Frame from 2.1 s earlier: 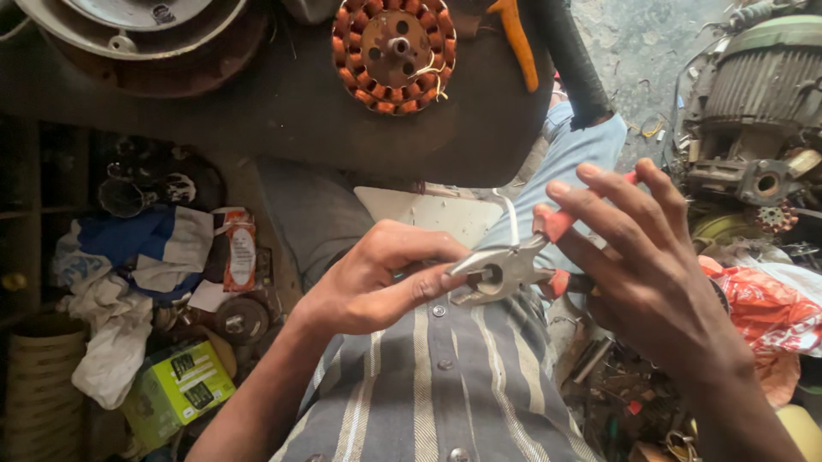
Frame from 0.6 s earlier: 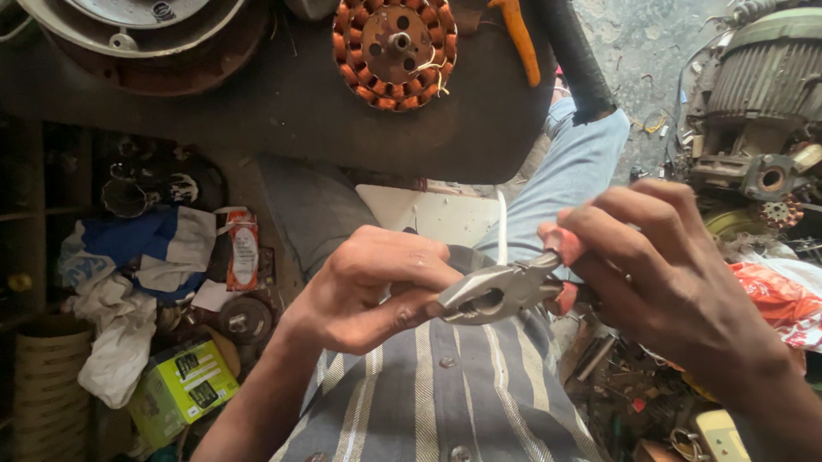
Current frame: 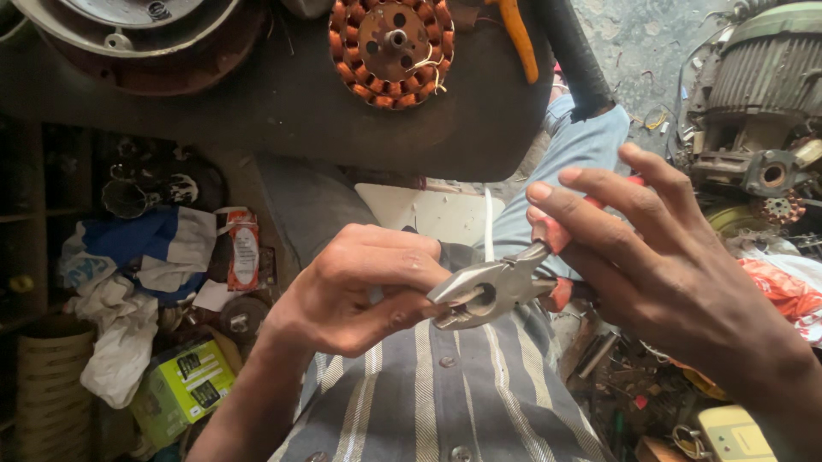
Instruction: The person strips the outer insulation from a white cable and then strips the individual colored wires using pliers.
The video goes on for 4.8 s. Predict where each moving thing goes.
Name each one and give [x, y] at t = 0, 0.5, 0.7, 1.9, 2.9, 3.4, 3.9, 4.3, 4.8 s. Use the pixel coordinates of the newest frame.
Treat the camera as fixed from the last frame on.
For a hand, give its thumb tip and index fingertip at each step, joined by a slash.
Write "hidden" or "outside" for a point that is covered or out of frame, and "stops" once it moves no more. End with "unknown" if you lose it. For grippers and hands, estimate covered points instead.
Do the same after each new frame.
white cable with colored inner wires: [489, 249] [482, 251] [484, 251] [484, 246] [481, 240] [491, 242] [489, 244] [479, 243] [485, 232]
left hand: [439, 314]/[451, 296] [427, 318]/[447, 297] [429, 319]/[450, 301] [422, 314]/[446, 304] [415, 295]/[444, 293] [437, 299]/[456, 295] [428, 303]/[453, 294] [419, 304]/[440, 297] [431, 290]/[450, 289]
right hand: [560, 296]/[547, 230] [549, 276]/[543, 234] [547, 276]/[541, 229] [534, 235]/[522, 211] [520, 269]/[519, 217] [535, 268]/[521, 221] [548, 274]/[543, 225] [552, 269]/[542, 225] [559, 250]/[538, 208]

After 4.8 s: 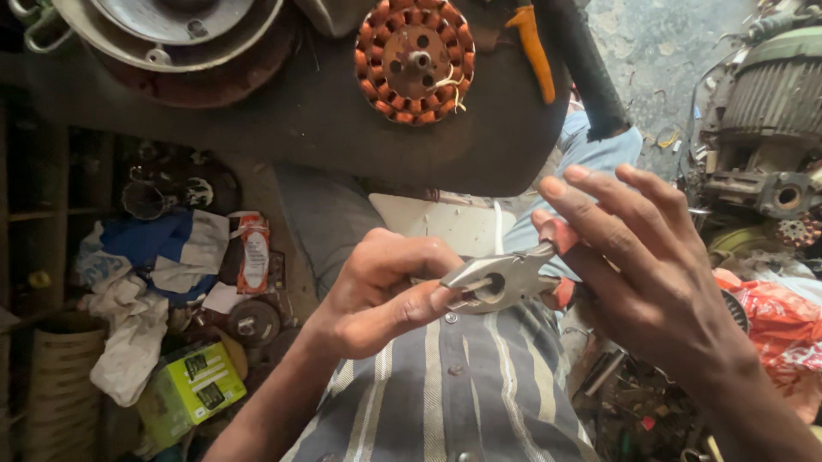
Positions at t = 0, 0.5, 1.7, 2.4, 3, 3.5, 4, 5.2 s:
red-handled pliers: [529, 273] [522, 277] [529, 267] [520, 270] [525, 279] [534, 296] [534, 290] [543, 251]
white cable with colored inner wires: [500, 244] [489, 248] [496, 237] [480, 242] [482, 253] [488, 264] [481, 278] [467, 244]
left hand: [447, 298]/[463, 298] [431, 307]/[449, 303] [422, 268]/[451, 293] [440, 293]/[459, 293] [440, 302]/[463, 306] [450, 312]/[470, 313] [455, 289]/[485, 294] [467, 259]/[483, 258]
right hand: [569, 264]/[550, 222] [568, 272]/[548, 234] [542, 247]/[565, 222] [535, 275]/[534, 219] [538, 272]/[543, 231] [524, 280]/[550, 241] [526, 307]/[500, 276] [598, 282]/[564, 244]

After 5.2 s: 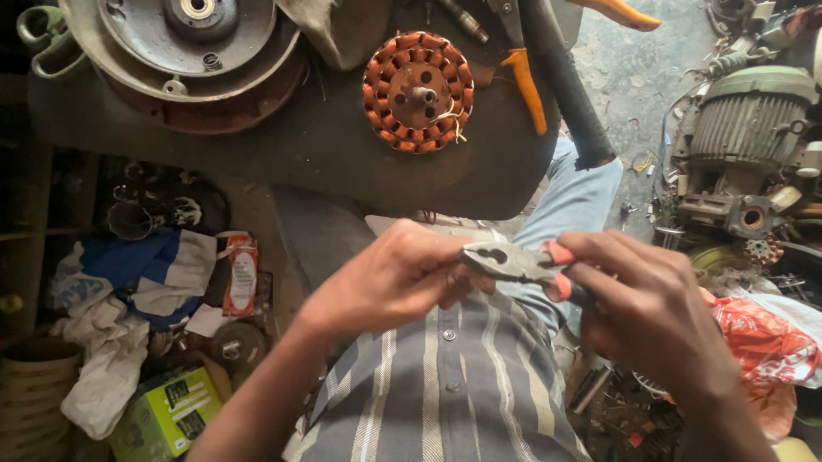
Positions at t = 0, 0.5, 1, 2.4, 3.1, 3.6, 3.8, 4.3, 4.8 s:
red-handled pliers: [539, 268] [550, 292] [549, 277] [682, 251] [603, 295] [562, 289] [599, 295] [583, 259] [542, 226]
white cable with colored inner wires: [470, 263] [512, 269] [512, 252] [589, 267] [553, 273] [545, 280] [532, 271] [502, 280] [489, 259]
left hand: [470, 278]/[486, 277] [496, 278]/[519, 306] [485, 269]/[525, 276] [580, 296]/[613, 302] [548, 295]/[562, 299] [545, 302]/[542, 300] [534, 294]/[521, 300] [505, 298]/[486, 308] [481, 275]/[479, 269]
right hand: [592, 298]/[560, 262] [533, 330]/[536, 322] [524, 332]/[525, 326] [636, 293]/[632, 269] [604, 315]/[605, 288] [585, 330]/[569, 298] [592, 365]/[576, 337] [594, 280]/[559, 267] [496, 238]/[500, 229]

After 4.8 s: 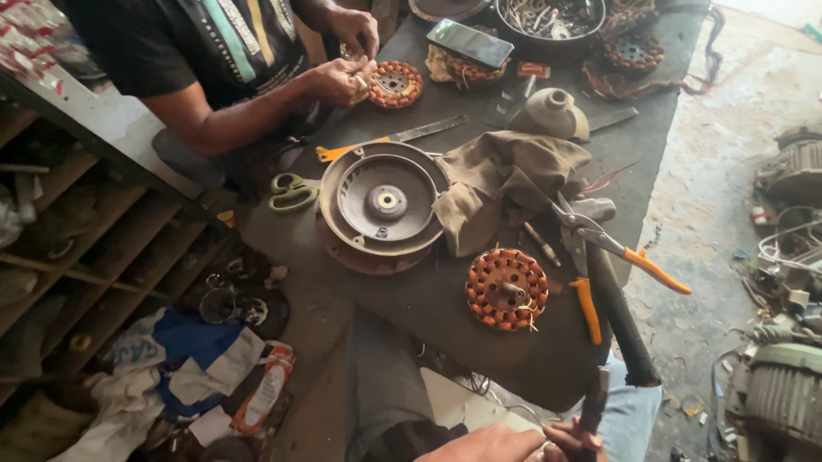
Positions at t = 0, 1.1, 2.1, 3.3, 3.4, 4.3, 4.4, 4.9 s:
red-handled pliers: [590, 426] [651, 448] outside [574, 444] [567, 438] [580, 437] [584, 441] [612, 447]
white cable with colored inner wires: [542, 443] [549, 434] [568, 454] [523, 417] [522, 420] [513, 427] [517, 427] [522, 453]
left hand: [535, 456]/[532, 451] [544, 453]/outside outside [526, 411]/[543, 384] [523, 407]/[539, 382] [516, 415]/[519, 381] [525, 421]/[522, 382] [525, 460]/[532, 410]
right hand: [544, 428]/[548, 419] outside/[625, 456] outside outside/[544, 441] outside/[542, 439] [554, 460]/[549, 442] outside/[553, 457] outside/[582, 444]

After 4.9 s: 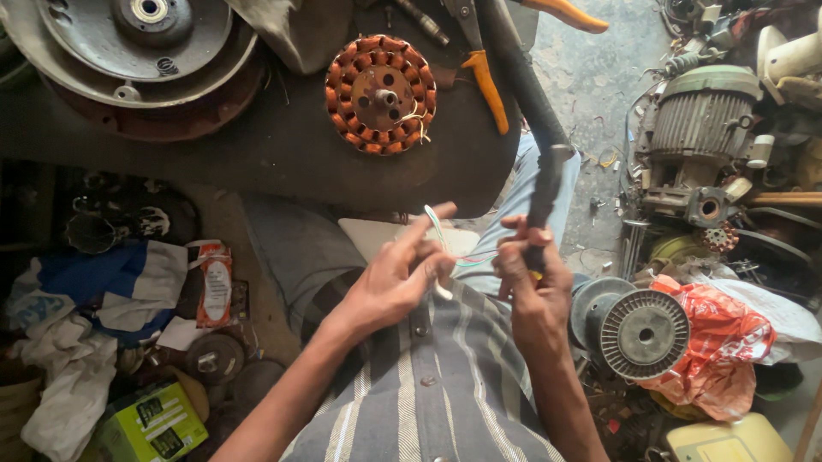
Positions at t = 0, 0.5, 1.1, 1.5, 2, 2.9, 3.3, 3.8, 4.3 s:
red-handled pliers: [538, 221] [616, 191] [635, 190] [649, 204] [550, 240] [451, 258] [545, 256] [537, 280] [541, 301]
white cable with colored inner wires: [444, 254] [478, 262] [494, 256] [481, 250] [479, 247] [466, 219] [463, 230] [503, 268] [506, 281]
left hand: [448, 260]/[451, 208] [456, 295]/[462, 280] [489, 264]/[495, 272] [470, 259]/[475, 266] [475, 260]/[479, 247] [465, 231]/[475, 239] [460, 234]/[468, 250] [479, 285]/[484, 304] [478, 323]/[468, 354]
right hand: [509, 247]/[507, 227] [607, 221]/[589, 196] [623, 229]/[611, 221] [623, 225]/[598, 212] [497, 297]/[517, 249] [457, 293]/[462, 274] [516, 281]/[530, 267] [544, 291]/[542, 263] [553, 314]/[537, 273]

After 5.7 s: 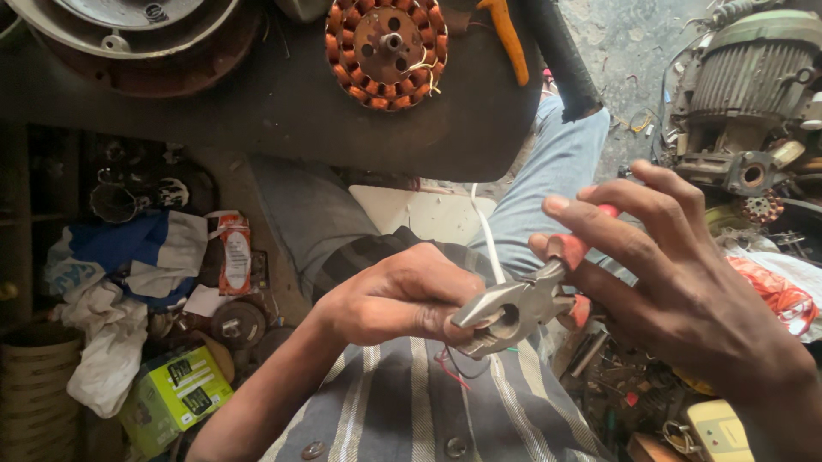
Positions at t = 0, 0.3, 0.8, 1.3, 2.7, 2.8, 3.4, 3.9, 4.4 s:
red-handled pliers: [545, 293] [544, 296] [535, 298] [545, 298] [539, 303] [537, 304] [533, 311] [546, 305] [529, 290]
white cable with colored inner wires: [497, 269] [496, 271] [490, 272] [497, 269] [487, 274] [484, 274] [477, 283] [499, 274] [486, 275]
left hand: [460, 337]/[451, 339] [452, 335]/[459, 351] [451, 340]/[455, 345] [451, 335]/[446, 358] [450, 338]/[455, 361] [444, 345]/[450, 359] [441, 351]/[457, 356] [483, 344]/[502, 343] [479, 318]/[506, 311]
right hand: [571, 312]/[539, 254] [563, 303]/[538, 255] [557, 297]/[524, 244] [561, 304]/[536, 250] [547, 286]/[549, 268] [547, 274]/[529, 259] [549, 306]/[538, 266] [507, 313]/[518, 270] [488, 321]/[501, 302]

